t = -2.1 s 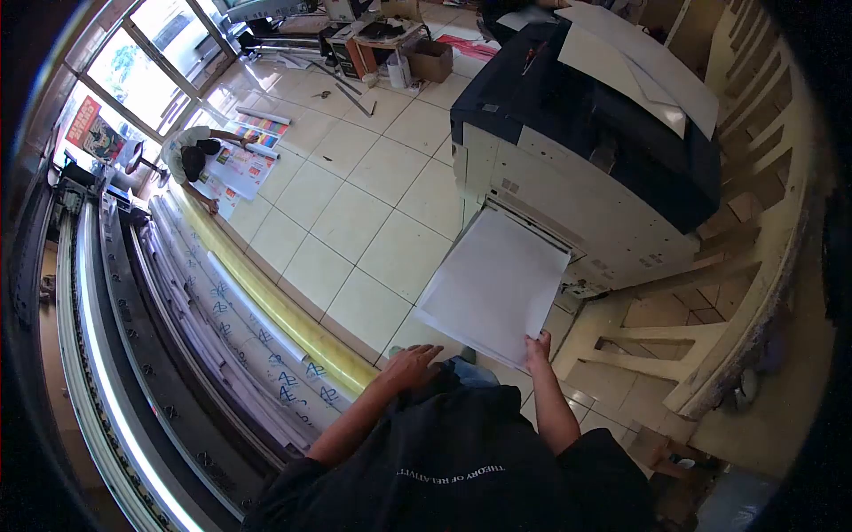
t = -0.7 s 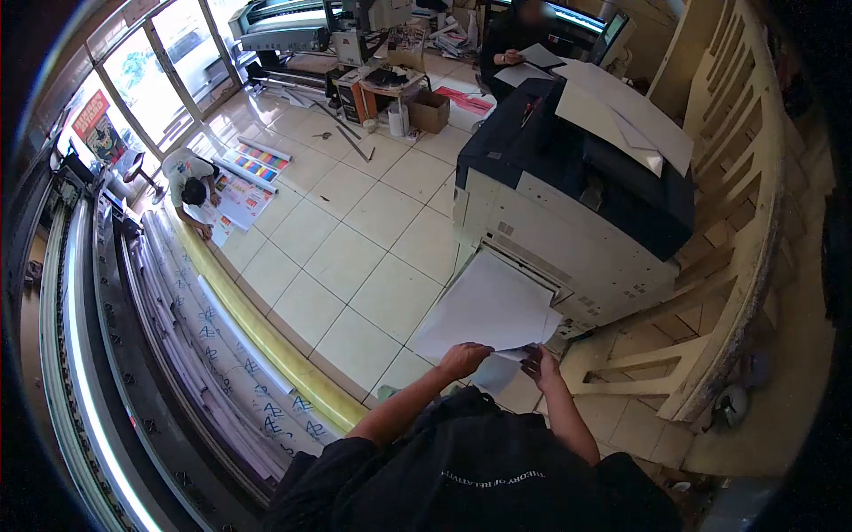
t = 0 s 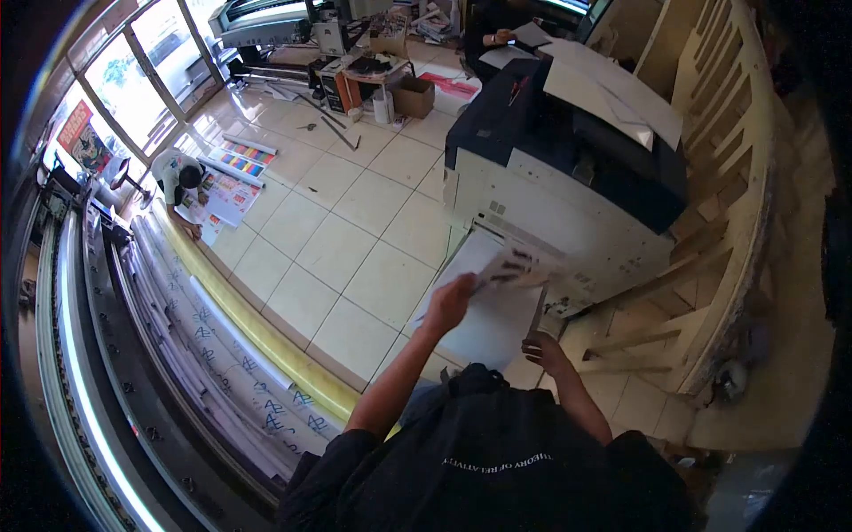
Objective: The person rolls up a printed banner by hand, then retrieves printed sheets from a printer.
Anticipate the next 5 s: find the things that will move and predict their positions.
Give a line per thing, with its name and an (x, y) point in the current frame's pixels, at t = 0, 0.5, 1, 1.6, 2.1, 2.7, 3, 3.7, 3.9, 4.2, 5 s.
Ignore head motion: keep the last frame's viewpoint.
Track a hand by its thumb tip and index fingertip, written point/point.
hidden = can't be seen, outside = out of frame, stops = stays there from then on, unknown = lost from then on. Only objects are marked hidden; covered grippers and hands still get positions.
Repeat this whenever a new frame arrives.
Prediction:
printed wifi promo flyer sheet: (498, 274) (444, 269) (428, 319) (441, 275) (416, 259) (440, 287) (437, 281) (417, 305) (425, 320) (410, 229) (419, 226)
left hand: (466, 287)/(470, 279) (348, 299)/(351, 292) (339, 325)/(341, 322) (356, 336)/(361, 328) (321, 320)/(337, 291) (379, 302)/(362, 279) (376, 302)/(361, 278) (366, 304)/(350, 285) (378, 303)/(365, 286) (347, 268)/(306, 237) (352, 268)/(333, 255)
right hand: (535, 334)/(531, 333) (521, 289)/(497, 282) (531, 280)/(512, 271) (479, 248)/(472, 237) (515, 236)/(510, 221) (516, 245)/(519, 229) (509, 245)/(513, 227) (494, 291)/(494, 282) (489, 294)/(489, 287) (514, 234)/(522, 210) (510, 232)/(516, 220)

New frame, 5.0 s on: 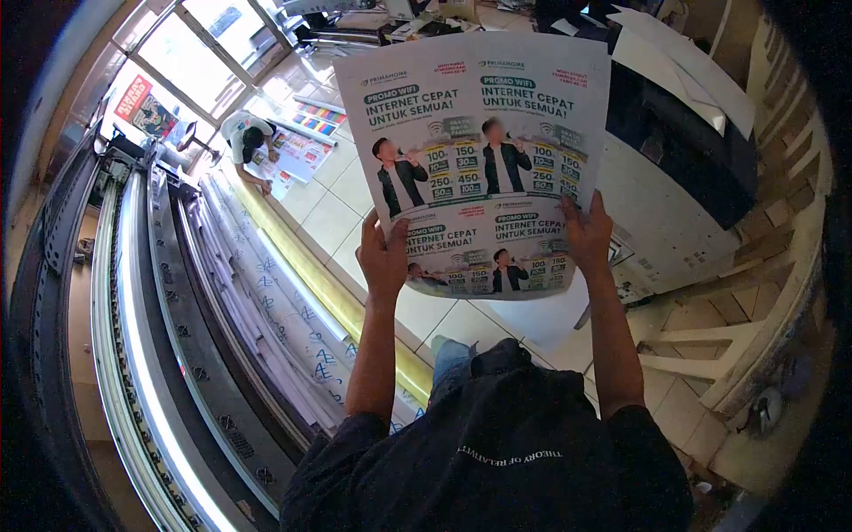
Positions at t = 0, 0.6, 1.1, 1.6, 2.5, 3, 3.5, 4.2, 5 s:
printed wifi promo flyer sheet: (479, 186) (479, 193) (481, 201) (480, 200) (480, 201) (481, 201) (482, 201) (464, 239) (563, 238)
left hand: (401, 222)/(384, 209) (397, 224)/(384, 206) (390, 225)/(385, 211) (388, 230)/(388, 219) (390, 228)/(388, 219) (390, 228)/(388, 216) (390, 229)/(388, 217) (418, 221)/(411, 211) (536, 277)/(553, 267)
right hand: (567, 200)/(575, 188) (565, 212)/(574, 191) (566, 215)/(574, 197) (566, 213)/(569, 195) (566, 216)/(571, 193) (567, 222)/(575, 188) (572, 210)/(573, 192) (508, 287)/(514, 275) (607, 293)/(597, 278)

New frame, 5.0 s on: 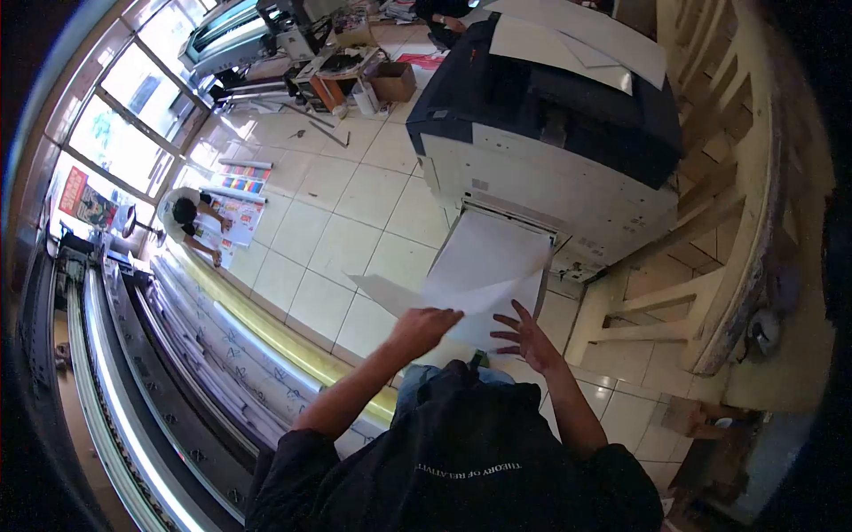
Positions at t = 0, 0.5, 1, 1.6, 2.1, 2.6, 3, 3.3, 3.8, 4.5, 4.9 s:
printed wifi promo flyer sheet: (453, 290) (436, 323) (451, 289) (476, 287) (485, 289) (479, 292) (481, 281) (480, 282) (480, 282) (477, 273) (486, 266)
left hand: (443, 325)/(459, 311) (462, 364)/(468, 347) (437, 356)/(436, 350) (487, 357)/(490, 342) (424, 381)/(425, 372) (424, 378)/(427, 370) (419, 385)/(421, 369) (427, 381)/(427, 372) (432, 382)/(432, 373) (423, 386)/(424, 375) (429, 372)/(431, 362)
right hand: (517, 323)/(511, 304) (495, 328)/(496, 321) (521, 286)/(520, 282) (523, 320)/(520, 320) (539, 305)/(542, 300) (525, 313)/(529, 302) (537, 298)/(533, 297) (517, 326)/(538, 313) (504, 349)/(491, 318) (506, 322)/(506, 308) (531, 271)/(535, 271)

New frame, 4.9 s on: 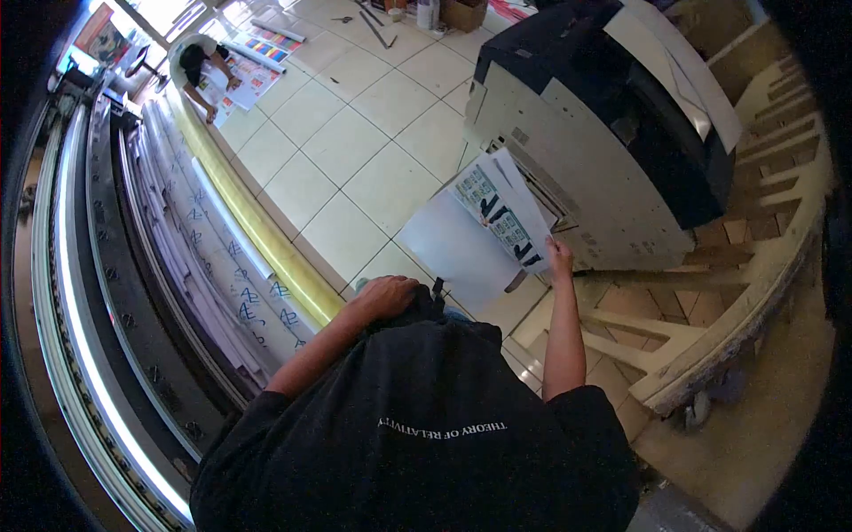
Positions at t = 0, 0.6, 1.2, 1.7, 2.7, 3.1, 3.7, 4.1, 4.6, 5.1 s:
printed wifi promo flyer sheet: (499, 213) (502, 212) (503, 216) (499, 218) (483, 230) (483, 230) hidden hidden hidden hidden
stack of printed sheets: (466, 239) (466, 239) (466, 239) (466, 239) (466, 239) (466, 239) (466, 239) (466, 239) (492, 232) (487, 238)
right hand: (543, 238)/(544, 240) (548, 236)/(542, 234) (540, 248)/(537, 246) (531, 258)/(527, 255) (507, 277)/(502, 274) (468, 301)/(468, 298) (446, 299)/(453, 257) (457, 269)/(449, 243) (466, 277)/(469, 276) (515, 254)/(520, 251)

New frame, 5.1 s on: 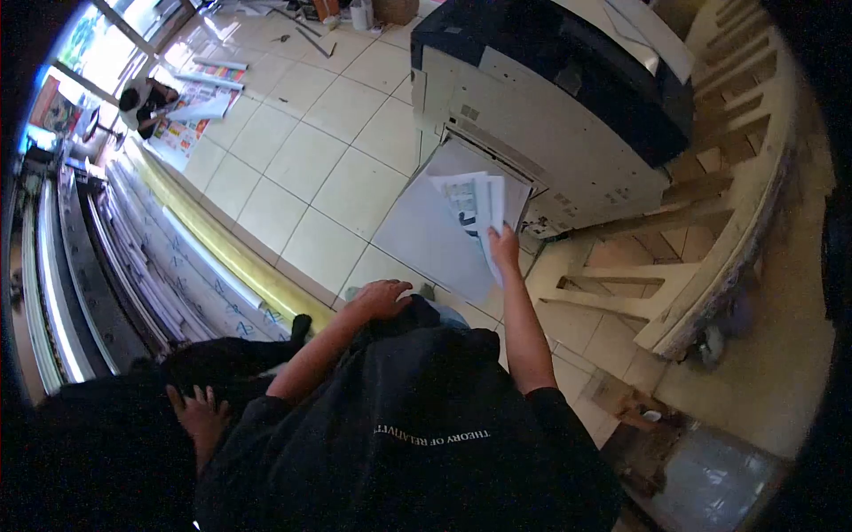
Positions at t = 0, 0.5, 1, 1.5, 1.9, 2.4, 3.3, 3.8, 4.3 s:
stack of printed sheets: (455, 219) (450, 218) (455, 209) (462, 204) (464, 205) (467, 208) (460, 201) stops
left hand: (410, 299)/(410, 286) (387, 289)/(386, 278) (377, 245)/(372, 241) (403, 236)/(392, 224) (399, 231)/(392, 221) (395, 234)/(397, 215) (403, 220)/(392, 201) (403, 220)/(395, 201) (396, 211)/(392, 185)
right hand: (486, 229)/(491, 226) (488, 226)/(491, 220) (493, 281)/(500, 281) (482, 268)/(489, 270) (483, 272)/(492, 271) (486, 273)/(494, 268) (482, 251)/(495, 251) (485, 250)/(494, 249) (487, 247)/(498, 241)

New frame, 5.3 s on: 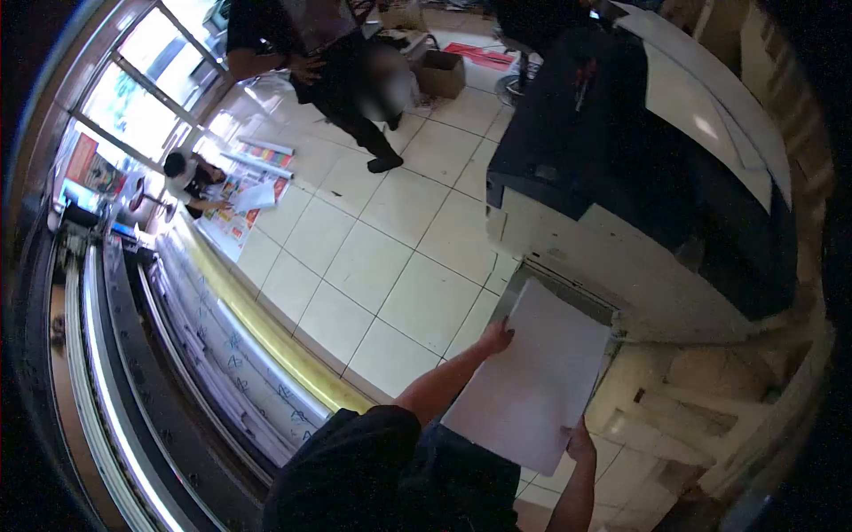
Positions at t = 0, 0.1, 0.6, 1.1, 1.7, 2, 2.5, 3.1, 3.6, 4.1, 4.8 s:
stack of printed sheets: (532, 375) (533, 373) (543, 357) (541, 357) (544, 355) (544, 354) (543, 356) (538, 369) (534, 389) (557, 423) (514, 430)
left hand: (513, 334)/(505, 314) (512, 335)/(506, 314) (513, 324)/(503, 302) (523, 320)/(504, 300) (519, 329)/(507, 309) (517, 327)/(504, 308) (520, 323)/(501, 303) (513, 332)/(500, 313) (481, 371)/(483, 354) (506, 411)/(512, 407) (545, 471)/(547, 473)
right hand: (560, 428)/(571, 410) (559, 425)/(567, 409) (576, 391)/(586, 380) (581, 372)/(590, 367) (581, 370)/(586, 366) (583, 369)/(587, 366) (583, 369)/(589, 363) (584, 380)/(589, 372) (580, 402)/(586, 393) (597, 429)/(615, 404) (465, 393)/(472, 384)

